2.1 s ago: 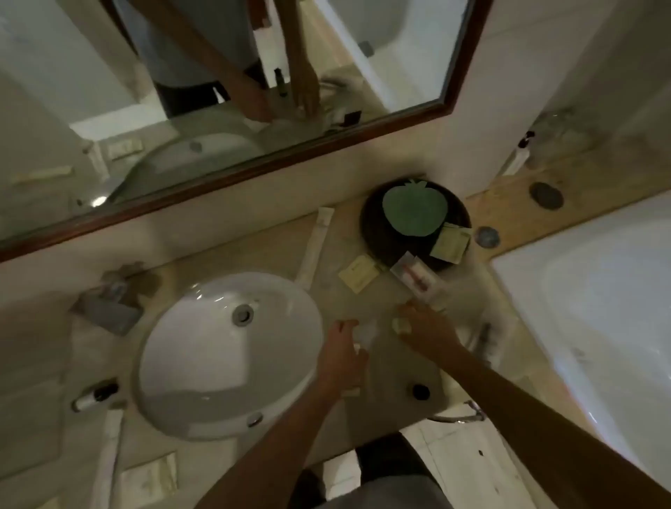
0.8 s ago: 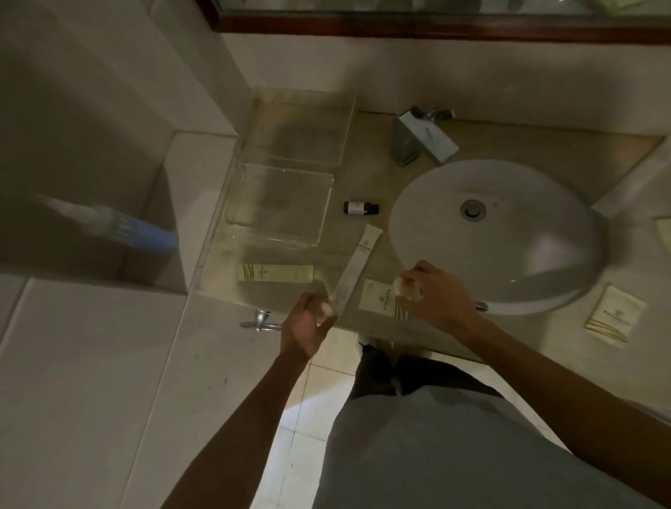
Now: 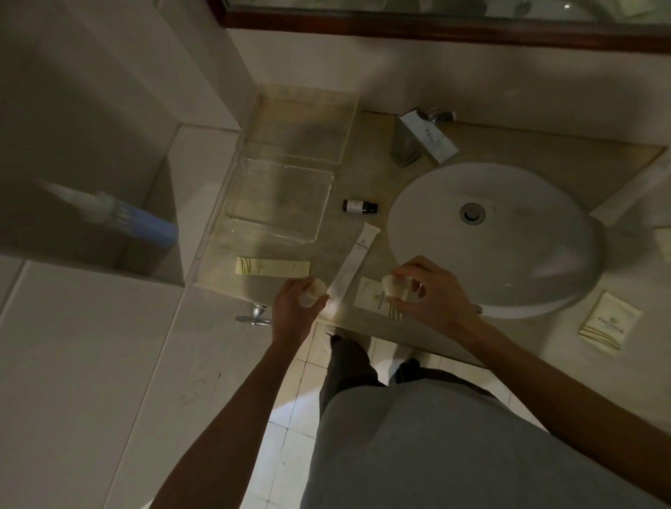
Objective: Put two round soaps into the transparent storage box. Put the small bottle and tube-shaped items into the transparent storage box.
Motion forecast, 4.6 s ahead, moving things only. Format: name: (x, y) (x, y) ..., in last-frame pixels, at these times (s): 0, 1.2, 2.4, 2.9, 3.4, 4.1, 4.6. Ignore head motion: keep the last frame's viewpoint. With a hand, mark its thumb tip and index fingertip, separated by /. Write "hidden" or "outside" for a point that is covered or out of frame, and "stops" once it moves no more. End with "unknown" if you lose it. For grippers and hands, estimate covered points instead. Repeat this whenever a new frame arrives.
round cream soap: (394, 284) (307, 226) stops
round cream soap: (313, 291) (310, 208) stops
long yellow packet: (273, 268) (273, 268) (273, 268) (273, 268) (281, 268) (268, 224) (275, 230)
long white packet: (351, 268) (351, 268) (357, 257) (357, 263) (336, 279) stops
left hand: (328, 299)/(314, 284) (307, 211)/(311, 202) (362, 295)/(355, 265) (345, 285)/(343, 265) (267, 280)/(264, 259) (248, 212)/(249, 217) (263, 230)/(265, 223)
right hand: (389, 301)/(392, 275) (303, 228)/(308, 218) (386, 316)/(398, 289) (376, 310)/(394, 281) (340, 284)/(342, 265) (334, 251)/(332, 238) (366, 253)/(378, 243)

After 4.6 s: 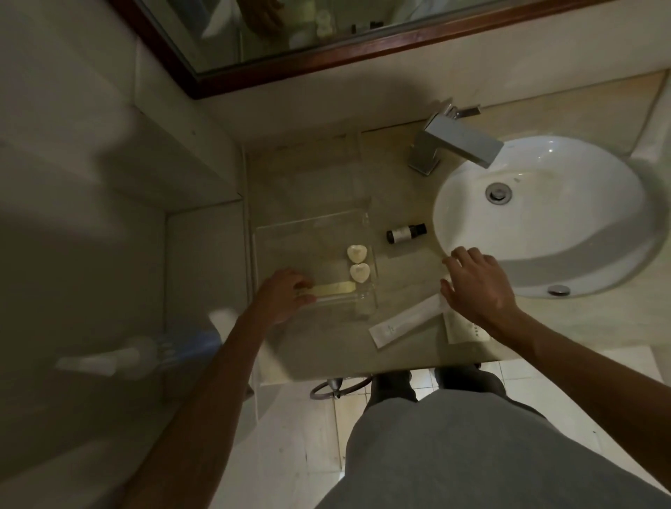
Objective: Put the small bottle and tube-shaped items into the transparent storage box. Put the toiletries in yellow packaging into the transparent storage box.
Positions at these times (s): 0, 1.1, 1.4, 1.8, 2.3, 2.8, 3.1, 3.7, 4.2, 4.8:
small dark bottle with white label: (406, 233) (400, 217) (344, 237) (343, 235) stops
small dark bottle with white label: outside outside outside outside outside outside (521, 266) (346, 241) stops
left hand: (316, 296)/(310, 287) (393, 227)/(393, 215) (338, 241)/(341, 231) (391, 230)/(386, 218) (640, 258)/(643, 240) (657, 275)/(658, 251) (507, 275)/(504, 265) (327, 240)/(322, 237) (374, 225)/(364, 223) (597, 247)/(581, 239)
right hand: (443, 281)/(448, 265) (483, 300)/(485, 284) (457, 304)/(454, 284) (516, 279)/(518, 264) outside outside (531, 274)/(533, 258) (466, 302)/(461, 284) (592, 285)/(584, 269) outside

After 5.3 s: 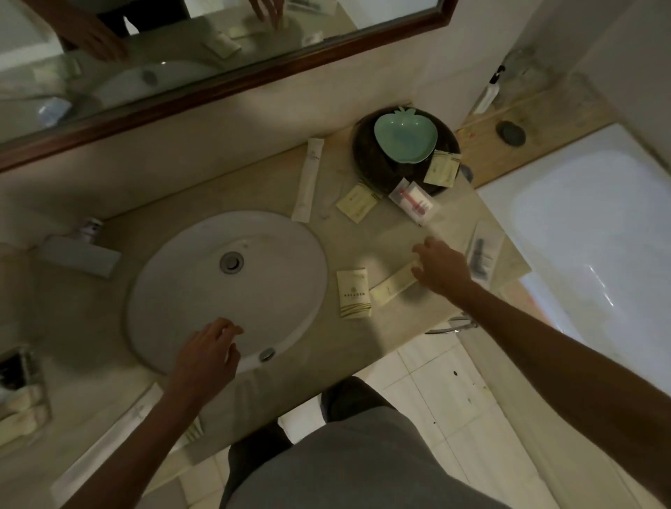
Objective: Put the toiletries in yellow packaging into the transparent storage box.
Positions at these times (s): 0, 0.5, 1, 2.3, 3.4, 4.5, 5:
long yellow packet: (10, 430) (10, 430) (10, 430) (10, 430) outside outside outside
long yellow packet: (397, 282) (394, 309) (119, 412) outside outside stops
left hand: (231, 351)/(238, 336) (280, 348)/(284, 331) (151, 409)/(149, 377) outside outside outside outside
right hand: (414, 267)/(420, 257) (426, 307)/(417, 298) (205, 374)/(207, 356) (178, 405)/(179, 390) (191, 398)/(187, 386) (211, 398)/(208, 385) (208, 396)/(204, 385)

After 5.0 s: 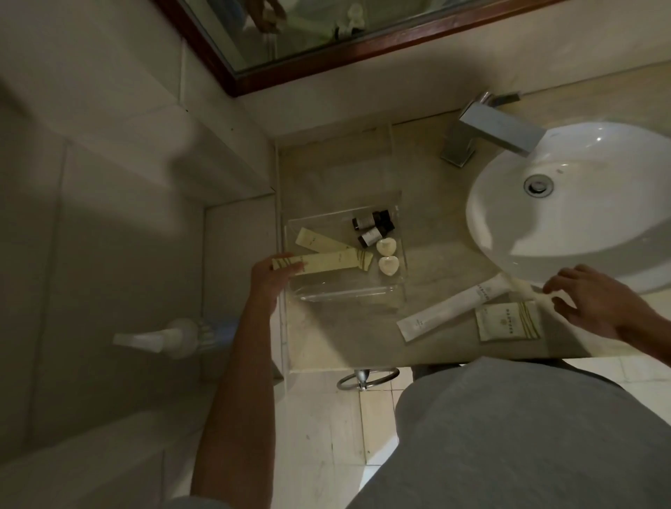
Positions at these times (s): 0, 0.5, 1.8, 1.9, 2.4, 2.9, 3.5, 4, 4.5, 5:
long yellow packet: (316, 262) (315, 244) (348, 270) (337, 261) (326, 272) (347, 274) stops
long yellow packet: (327, 244) (327, 244) (327, 244) (327, 244) (327, 244) (349, 253) (311, 239) (337, 248) (353, 267) (350, 252)
left hand: (305, 271)/(297, 261) (304, 250)/(293, 241) (345, 270)/(341, 270) (331, 260)/(325, 264) (319, 271)/(317, 276) (331, 261)/(331, 241) (288, 240)/(294, 225) (340, 214)/(338, 219) (334, 280)/(332, 264) (333, 250)/(335, 248)
right hand: (556, 305)/(549, 293) (560, 305)/(553, 294) (566, 315)/(558, 304) (565, 314)/(557, 302) (559, 307)/(550, 296) (591, 313)/(584, 298) (591, 313)/(583, 300) (605, 320)/(595, 306) (605, 328)/(596, 316) (600, 319)/(592, 307)

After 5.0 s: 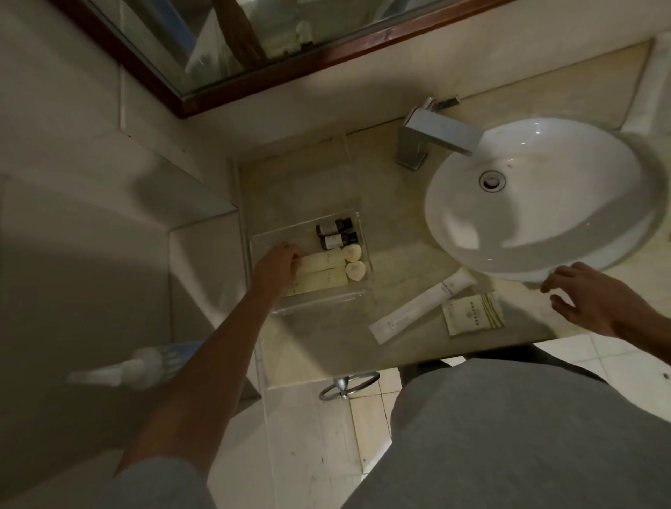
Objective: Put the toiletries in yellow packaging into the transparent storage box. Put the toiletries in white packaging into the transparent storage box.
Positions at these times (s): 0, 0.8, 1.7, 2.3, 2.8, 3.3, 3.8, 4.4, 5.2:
square pale yellow sachet: (473, 314) (487, 311) (477, 304) (478, 296) (529, 318) (421, 287) (289, 277) hidden hidden
square pale yellow sachet: hidden outside (669, 273) (535, 323) (545, 318) (428, 288) (291, 279) hidden hidden
left hand: (299, 260)/(302, 259) (484, 326)/(475, 311) (489, 331)/(475, 297) (491, 316)/(462, 282) (541, 348)/(521, 306) (436, 314)/(413, 274) (293, 300)/(291, 261) (402, 254)/(378, 221) (649, 265)/(653, 235)
right hand: (554, 302)/(546, 291) (594, 274)/(594, 261) outside/(661, 257) (584, 322)/(566, 284) (610, 316)/(592, 284) (574, 312)/(556, 282) (513, 311)/(501, 285) (629, 273)/(615, 251) outside

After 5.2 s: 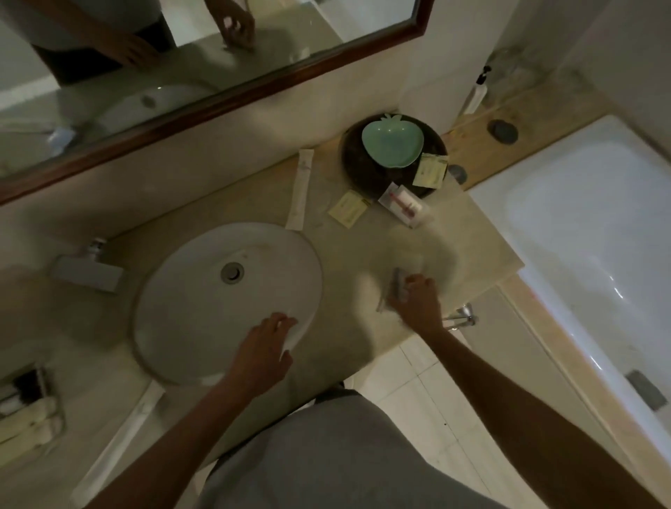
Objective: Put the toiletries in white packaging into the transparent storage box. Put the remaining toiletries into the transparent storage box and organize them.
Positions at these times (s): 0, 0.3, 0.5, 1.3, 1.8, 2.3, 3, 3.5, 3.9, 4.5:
clear packet with dark razor: (397, 288) (365, 303) (366, 299) (301, 345) outside outside outside stops
clear packet of pink cotton swabs: (404, 205) (404, 205) (404, 205) (404, 205) (404, 205) (404, 205) (404, 205) (394, 206) (360, 292) (368, 301)
left hand: (286, 355)/(293, 324) (345, 325)/(326, 304) (374, 316)/(352, 301) (280, 359)/(281, 329) outside outside (58, 400)/(61, 373) (199, 372)/(204, 345) (274, 336)/(275, 311) (357, 308)/(352, 272)
right hand: (384, 298)/(404, 289) (397, 295)/(402, 289) (416, 310)/(417, 296) (370, 320)/(372, 306) (167, 382)/(166, 361) (182, 404)/(181, 380) (341, 263)/(349, 244) (397, 217)/(410, 206) (363, 306)/(370, 290) (404, 297)/(403, 291)

